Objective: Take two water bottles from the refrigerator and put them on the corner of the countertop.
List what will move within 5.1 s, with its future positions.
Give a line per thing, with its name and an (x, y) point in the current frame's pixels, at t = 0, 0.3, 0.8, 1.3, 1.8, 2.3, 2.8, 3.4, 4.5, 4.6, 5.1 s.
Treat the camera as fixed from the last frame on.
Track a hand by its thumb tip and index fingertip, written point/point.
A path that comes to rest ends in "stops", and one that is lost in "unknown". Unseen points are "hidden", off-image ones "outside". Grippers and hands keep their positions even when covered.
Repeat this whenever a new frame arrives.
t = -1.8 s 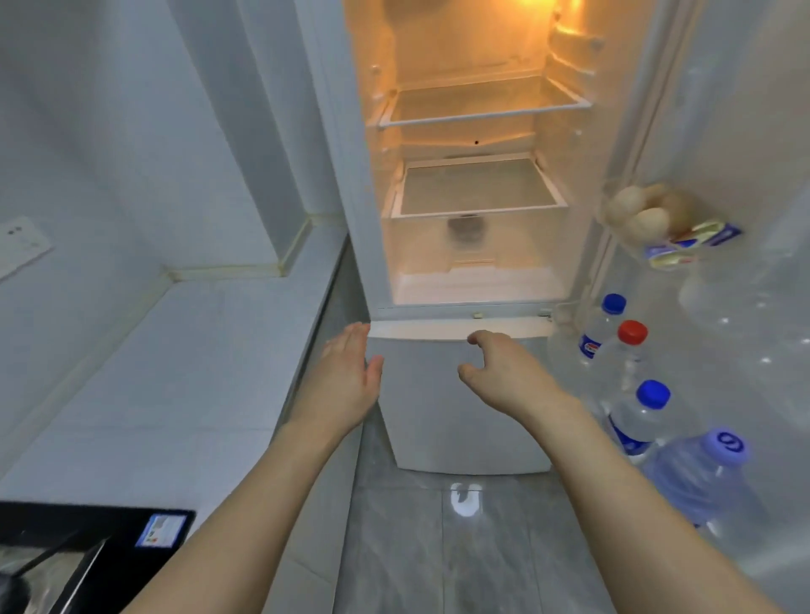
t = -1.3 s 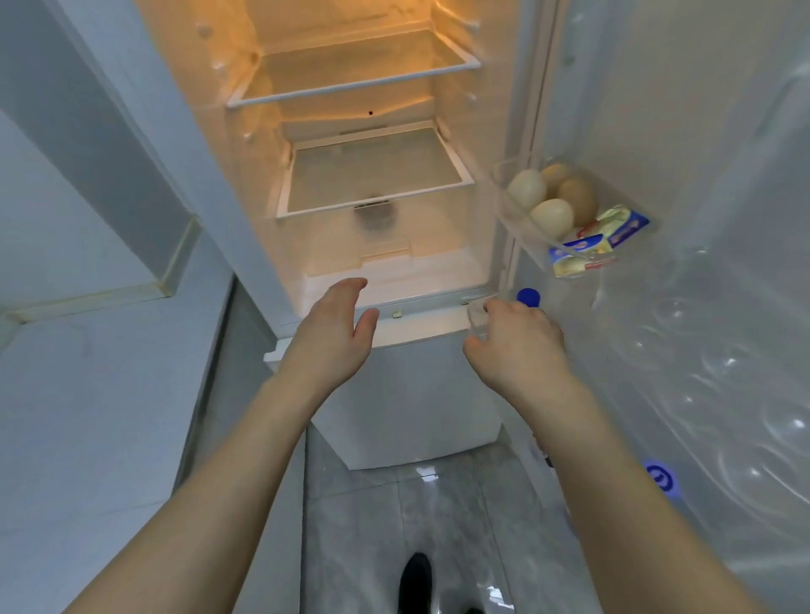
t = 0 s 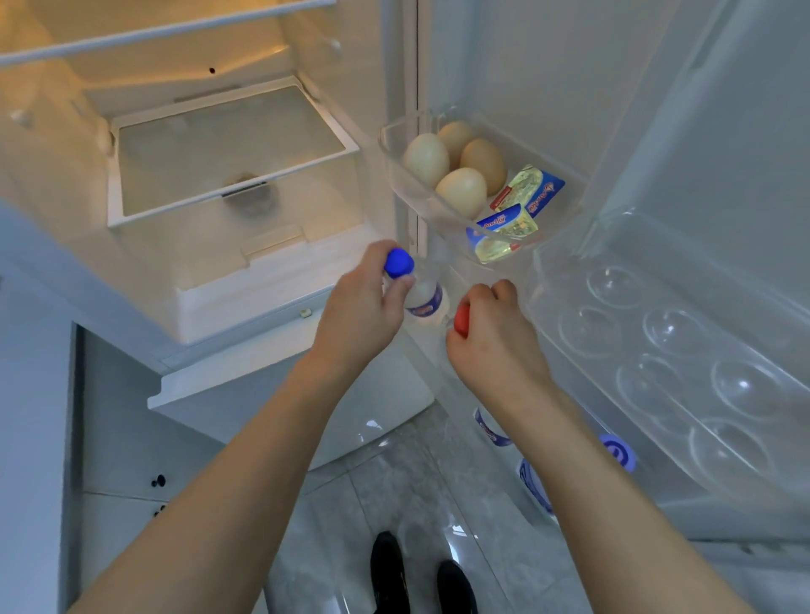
small clear water bottle with blue cap and blue-red label: (418, 289) (340, 275) (140, 540) outside hidden hidden hidden hidden hidden hidden hidden
clear water bottle with red cap: (459, 324) (414, 307) (243, 497) outside hidden hidden hidden hidden hidden hidden hidden
left hand: (408, 274)/(400, 253) (320, 276)/(309, 245) (79, 592)/(52, 577) unknown
right hand: (474, 313)/(472, 315) (423, 319)/(432, 296) (234, 492)/(240, 475) outside unknown

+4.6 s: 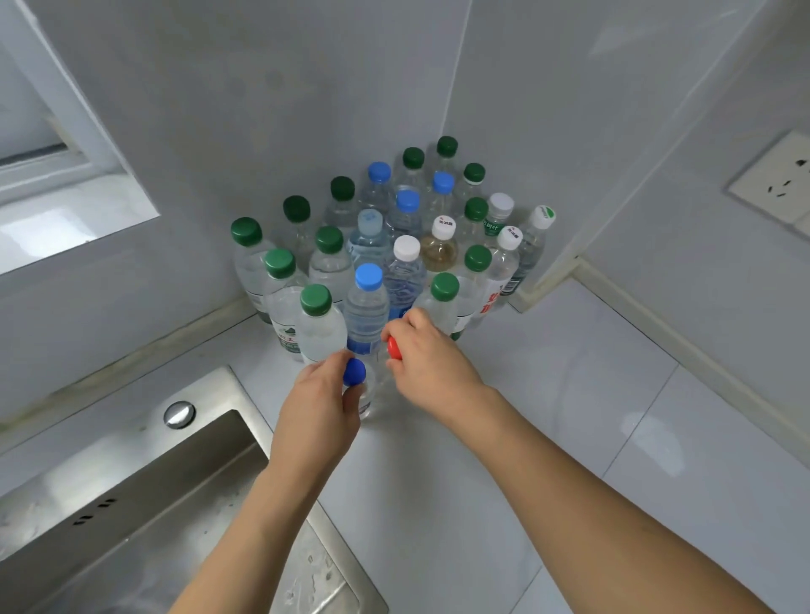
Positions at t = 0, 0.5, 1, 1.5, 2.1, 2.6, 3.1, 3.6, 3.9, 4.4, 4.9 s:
left hand: (356, 381)/(352, 360) (404, 368)/(407, 343) (697, 545)/(691, 497) outside unknown
right hand: (391, 356)/(387, 337) (453, 381)/(454, 335) outside/(772, 558) outside unknown

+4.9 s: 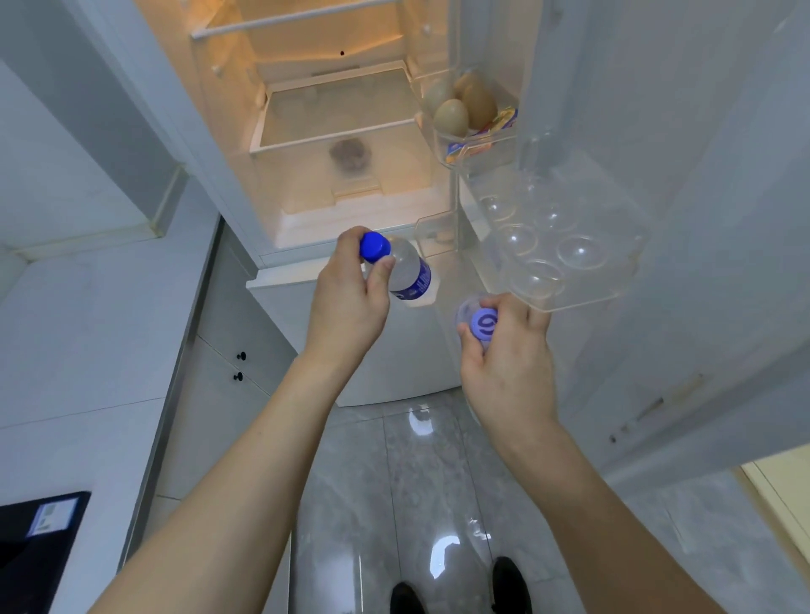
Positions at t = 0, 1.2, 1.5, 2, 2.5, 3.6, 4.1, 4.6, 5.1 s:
small clear water bottle with blue cap and blue label: (401, 268) outside outside hidden hidden hidden hidden hidden hidden
purple-tinted water bottle with lavender cap: (477, 324) (138, 598) outside hidden hidden hidden hidden hidden hidden
left hand: (386, 256)/(378, 238) outside outside unknown
right hand: (470, 322)/(486, 304) (75, 612)/(88, 583) outside unknown

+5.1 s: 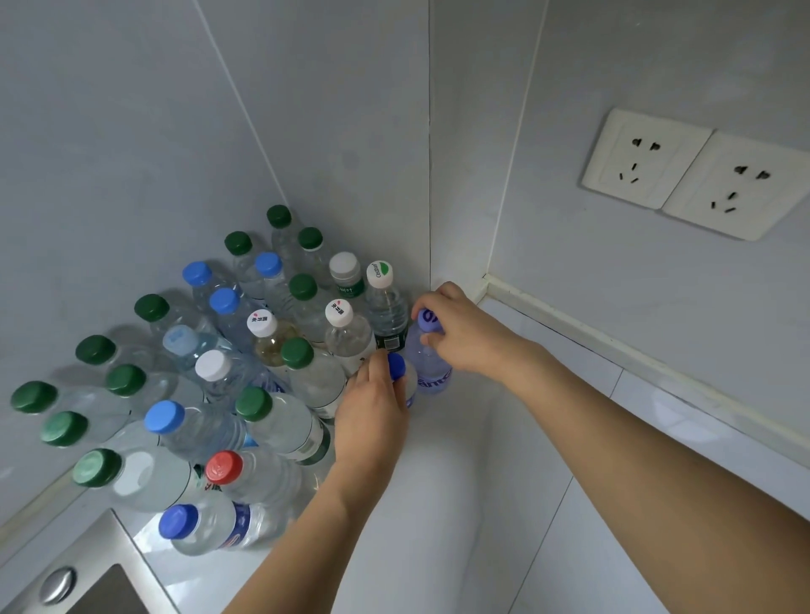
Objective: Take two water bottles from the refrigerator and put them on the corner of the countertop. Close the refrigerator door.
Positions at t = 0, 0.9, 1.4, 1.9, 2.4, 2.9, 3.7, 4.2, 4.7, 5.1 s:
small clear water bottle with blue cap and blue label: (404, 381) (398, 390) (395, 395) (395, 395) hidden hidden hidden hidden hidden hidden
left hand: (394, 375)/(385, 358) (416, 390)/(391, 360) (674, 588)/(634, 498) outside unknown
right hand: (427, 332)/(416, 318) (476, 386)/(476, 330) outside/(790, 562) unknown

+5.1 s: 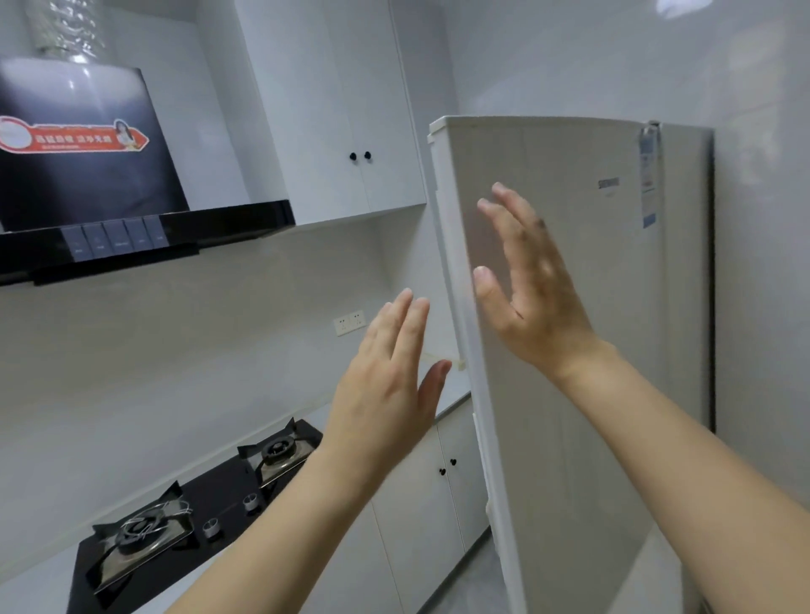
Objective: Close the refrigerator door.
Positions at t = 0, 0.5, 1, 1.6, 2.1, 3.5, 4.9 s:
white Siemens upper refrigerator door: (570, 392) (569, 385) (544, 370) (533, 345) (542, 333) (556, 316) (576, 313)
left hand: (442, 357)/(418, 301) (486, 358)/(453, 301) (429, 341)/(405, 295) (398, 331)/(384, 287) (406, 300)/(385, 277) (426, 269)/(407, 255) (460, 255)/(443, 244)
right hand: (480, 265)/(481, 205) (505, 249)/(511, 201) (443, 252)/(451, 195) (405, 219)/(415, 165) (415, 236)/(418, 194) (454, 260)/(448, 231) (472, 244)/(470, 224)

